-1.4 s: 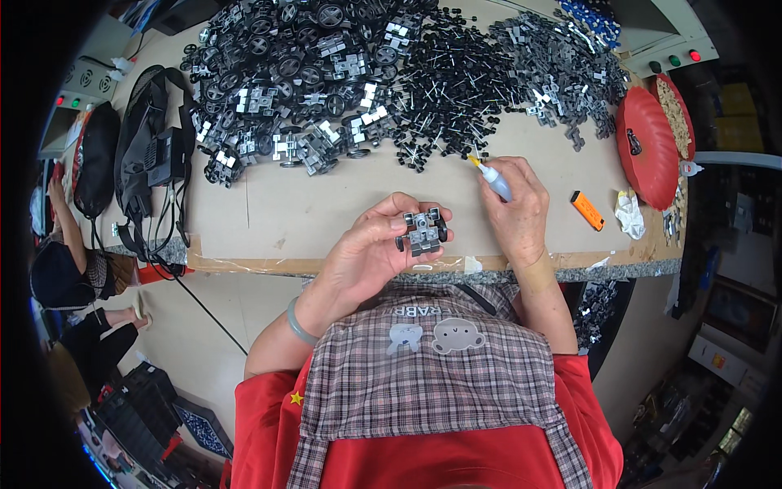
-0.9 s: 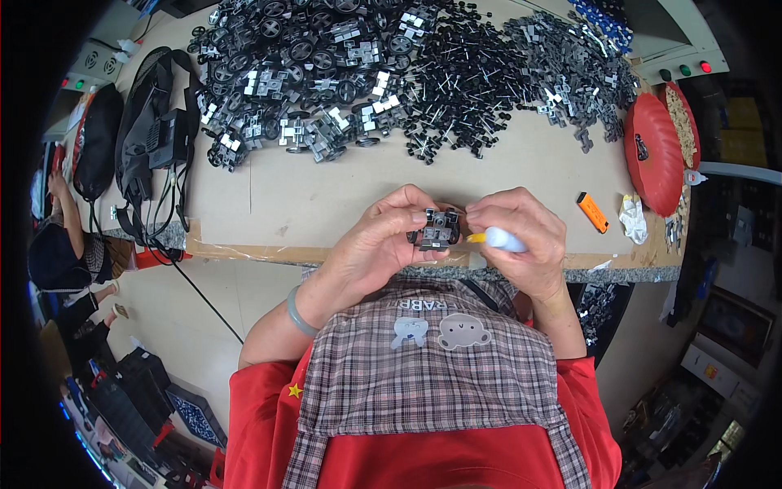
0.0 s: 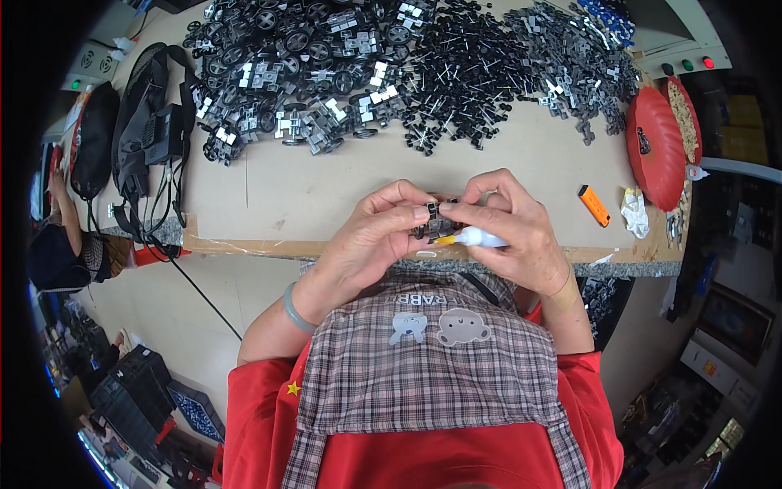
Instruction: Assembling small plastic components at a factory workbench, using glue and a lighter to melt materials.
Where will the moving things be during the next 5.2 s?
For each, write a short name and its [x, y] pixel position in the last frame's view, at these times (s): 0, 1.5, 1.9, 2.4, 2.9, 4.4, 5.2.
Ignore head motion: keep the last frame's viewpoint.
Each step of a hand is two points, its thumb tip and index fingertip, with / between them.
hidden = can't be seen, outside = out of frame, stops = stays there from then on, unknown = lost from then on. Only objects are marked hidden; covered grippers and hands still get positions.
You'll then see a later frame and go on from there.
glue bottle with yellow nozzle: [478, 237] [509, 225] [505, 227] [513, 225] [506, 225] [499, 231] [499, 231]
wheeled metal toy chassis: [437, 221] hidden [430, 223] [430, 218] [430, 217] [427, 214] [421, 210]
right hand: [469, 240]/[454, 206] [491, 237]/[529, 181] [487, 235]/[524, 183] [492, 236]/[534, 183] [485, 234]/[528, 184] [480, 241]/[516, 190] [479, 239]/[518, 193]

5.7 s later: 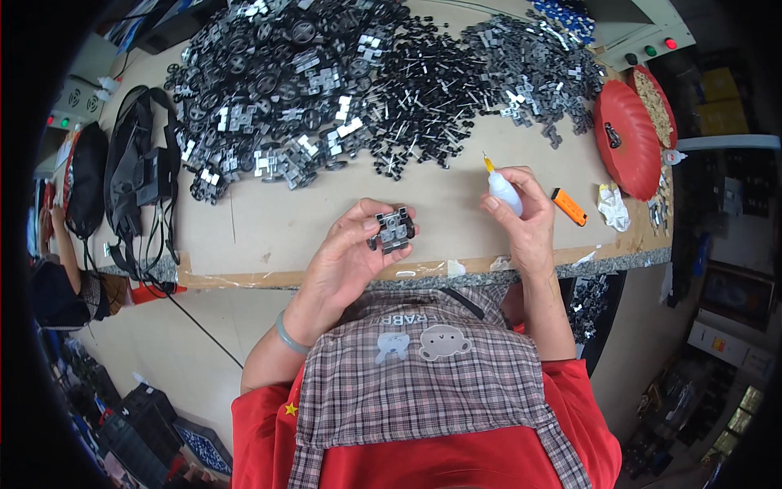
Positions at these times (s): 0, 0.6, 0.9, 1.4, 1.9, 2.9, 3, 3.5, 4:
glue bottle with yellow nozzle: [502, 189] [563, 149] [545, 170] [471, 246] [467, 244] [461, 251] [461, 251] [475, 245] [480, 238]
wheeled metal toy chassis: [392, 230] [389, 232] [393, 231] [410, 224] [416, 221] [412, 222] [411, 225] [418, 240] [424, 243]
small grey cover plate: hidden [547, 134] [523, 152] [422, 217] [423, 212] [421, 214] [421, 217] [430, 237] [435, 239]
left hand: [374, 220]/[388, 212] [369, 226]/[383, 215] [375, 223]/[390, 212] [397, 219]/[403, 205] [403, 218]/[411, 202] [403, 213]/[409, 202] [401, 213]/[409, 203] [408, 217]/[417, 221] [417, 221]/[426, 226]
right hand: [487, 199]/[501, 179] [558, 149]/[564, 137] [528, 167]/[535, 151] [431, 238]/[433, 209] [428, 233]/[434, 208] [430, 231]/[433, 211] [430, 234]/[431, 209] [438, 249]/[427, 214] [439, 253]/[434, 219]

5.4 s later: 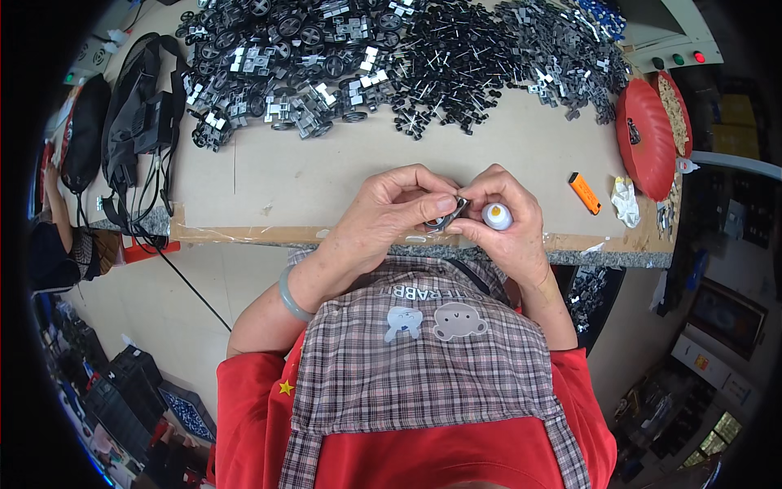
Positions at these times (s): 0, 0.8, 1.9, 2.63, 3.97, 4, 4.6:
glue bottle with yellow nozzle: [496, 216] [493, 209] [476, 221] [656, 179] [546, 187] [542, 187] [458, 226]
wheeled metal toy chassis: [446, 214] [447, 198] [443, 190] [647, 158] [638, 151] stops
wheeled metal toy chassis: [331, 100] [331, 100] [331, 100] [331, 100] [304, 116] [305, 115] [406, 210]
left hand: [449, 199]/[452, 192] [447, 214]/[450, 194] [429, 200]/[432, 199] [376, 166]/[385, 150] [306, 124]/[298, 113] [305, 124]/[298, 112] [388, 200]/[387, 195]
right hand: [447, 227]/[463, 195] [450, 225]/[462, 213] [439, 213]/[449, 208] [647, 165]/[654, 166] [527, 169]/[531, 152] [522, 170]/[526, 152] [421, 214]/[417, 187]

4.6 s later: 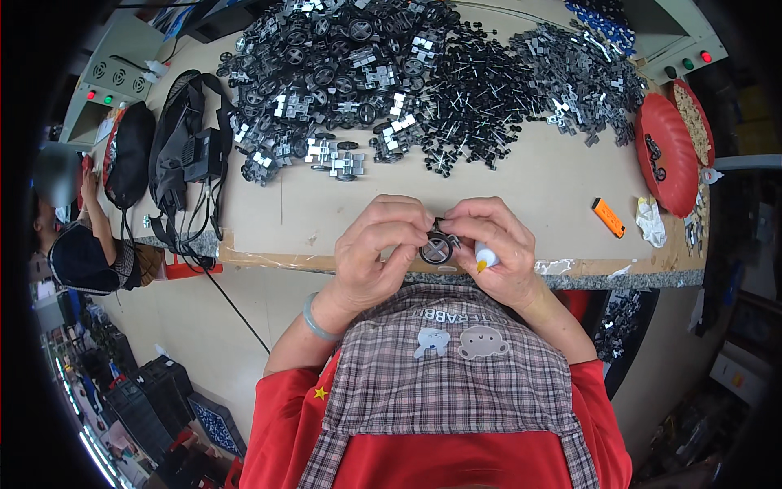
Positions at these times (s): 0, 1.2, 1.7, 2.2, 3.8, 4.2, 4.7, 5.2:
glue bottle with yellow nozzle: [485, 257] [480, 259] [551, 163] [533, 155] [494, 269] [524, 240] [516, 257] [510, 231]
wheeled metal toy chassis: [436, 243] [443, 223] [447, 228] [448, 230] [455, 241] [463, 246] [465, 249] [464, 253]
small axle with black wheels: hidden hidden hidden [518, 144] [460, 223] [469, 230] [473, 237] [468, 233]
left hand: [420, 234]/[418, 230] [421, 214]/[447, 198] [418, 210]/[449, 203] [421, 212]/[454, 204] [436, 224]/[461, 216] [444, 233]/[468, 225] [449, 241]/[469, 231] [451, 236]/[476, 230]
right hand: [452, 246]/[446, 222] [460, 240]/[459, 220] [530, 155]/[530, 142] [525, 152]/[520, 139] [477, 243]/[472, 229] [481, 237]/[483, 223] [479, 242]/[485, 231] [468, 244]/[478, 219]

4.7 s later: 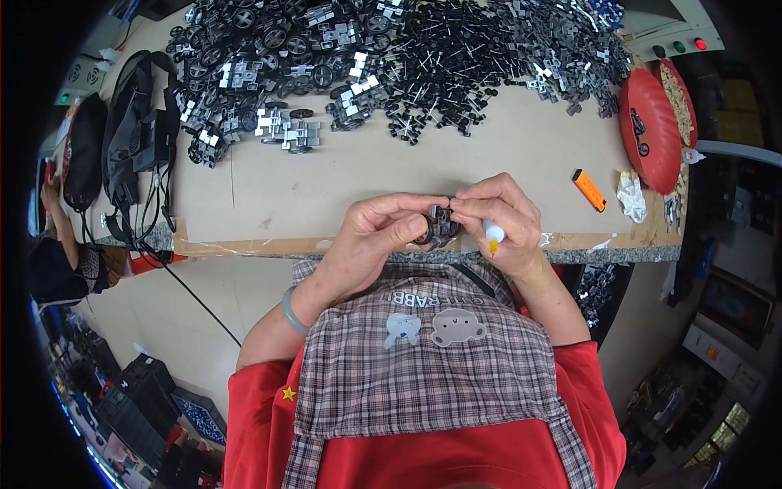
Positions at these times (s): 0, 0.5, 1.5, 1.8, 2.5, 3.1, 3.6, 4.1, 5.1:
glue bottle with yellow nozzle: [492, 232] [486, 204] [515, 203] [526, 199] [514, 191] [501, 209] stops
wheeled metal toy chassis: [436, 225] [435, 229] [422, 213] [415, 211] stops
small axle with black wheels: [445, 211] [438, 207] [425, 198] stops
left hand: [418, 217]/[440, 204] [420, 212]/[448, 203] [402, 199]/[426, 189] [395, 195]/[419, 185] [393, 189]/[423, 175] [396, 192]/[419, 191] [397, 198]/[420, 194] [400, 199]/[423, 195] [399, 192]/[419, 189]
right hand: [451, 216]/[457, 204] [439, 219]/[450, 191] [495, 212]/[505, 178] [497, 211]/[529, 178] [502, 196]/[520, 162] [489, 218]/[518, 162] [478, 222]/[509, 165] [477, 223]/[508, 167] [480, 225]/[515, 171]

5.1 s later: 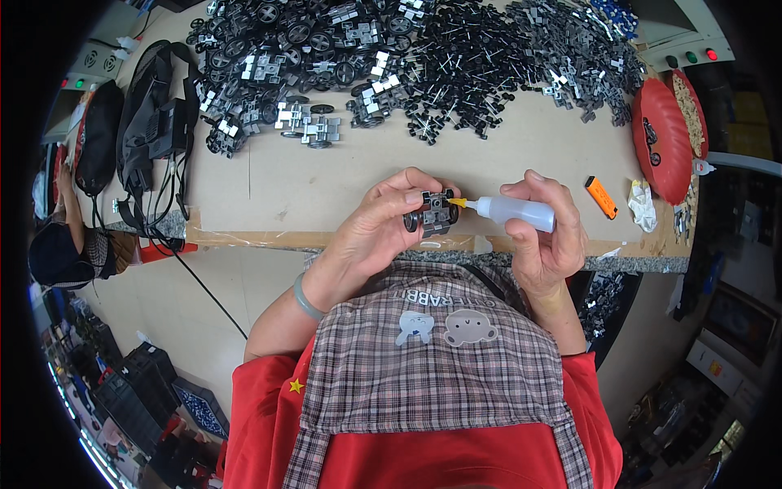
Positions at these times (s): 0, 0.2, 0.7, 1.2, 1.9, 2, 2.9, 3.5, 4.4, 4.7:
glue bottle with yellow nozzle: [514, 211] [511, 212] [512, 221] [497, 223] [515, 228] [515, 227] [539, 170] [589, 124] [590, 85] [611, 120]
bunch of grey metal plates: [583, 77] [583, 77] [583, 77] [583, 77] [583, 77] [583, 77] [583, 77] [583, 77] [569, 85] [563, 114]
right hand: [496, 224]/[532, 172] [492, 222]/[529, 171] [501, 236]/[530, 181] [481, 239]/[512, 185] [498, 240]/[534, 192] [498, 241]/[533, 193] [518, 178]/[530, 152] [583, 126]/[591, 116] [584, 93]/[583, 70] [598, 122]/[594, 97]

